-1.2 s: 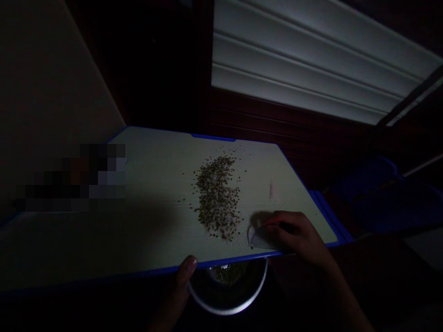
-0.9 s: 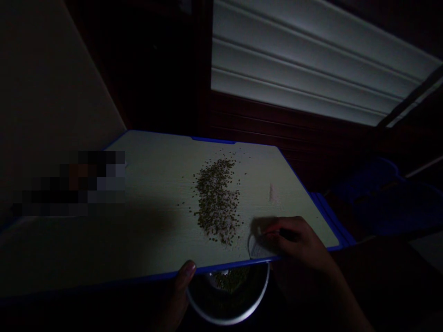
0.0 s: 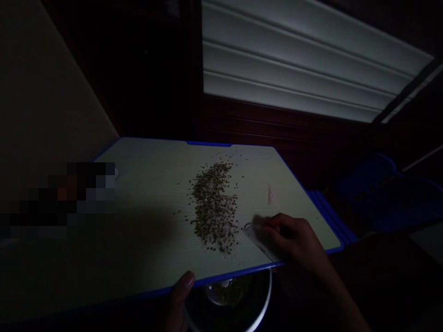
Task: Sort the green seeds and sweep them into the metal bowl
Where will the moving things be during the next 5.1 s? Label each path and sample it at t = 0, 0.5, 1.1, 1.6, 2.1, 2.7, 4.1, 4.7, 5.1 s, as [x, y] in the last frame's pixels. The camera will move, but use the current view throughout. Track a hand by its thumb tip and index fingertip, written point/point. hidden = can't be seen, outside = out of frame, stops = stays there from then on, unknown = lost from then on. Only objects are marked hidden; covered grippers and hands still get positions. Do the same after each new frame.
clear plastic scraper: [260, 239] [268, 225] [277, 210] [256, 235] [250, 218] [255, 232] [258, 237] [253, 245] [254, 255]
left hand: [190, 269]/[190, 263] [189, 274]/[188, 267] [191, 268]/[192, 258] [200, 276]/[196, 266] [198, 272]/[193, 276] unknown
right hand: [265, 230]/[265, 233] [277, 214]/[273, 215] [282, 202]/[280, 204] [261, 225]/[256, 225] [258, 210]/[253, 211] [264, 221]/[262, 227] [267, 227]/[265, 232] [261, 234]/[260, 239] [259, 242]/[261, 250]

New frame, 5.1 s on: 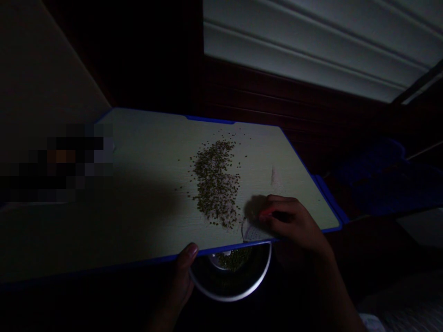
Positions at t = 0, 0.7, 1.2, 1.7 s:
clear plastic scraper: [255, 231] [261, 213] [252, 211] [250, 200]
right hand: [261, 219]/[262, 226] [270, 203]/[271, 209] [262, 202]/[258, 204] [258, 191]/[256, 194]

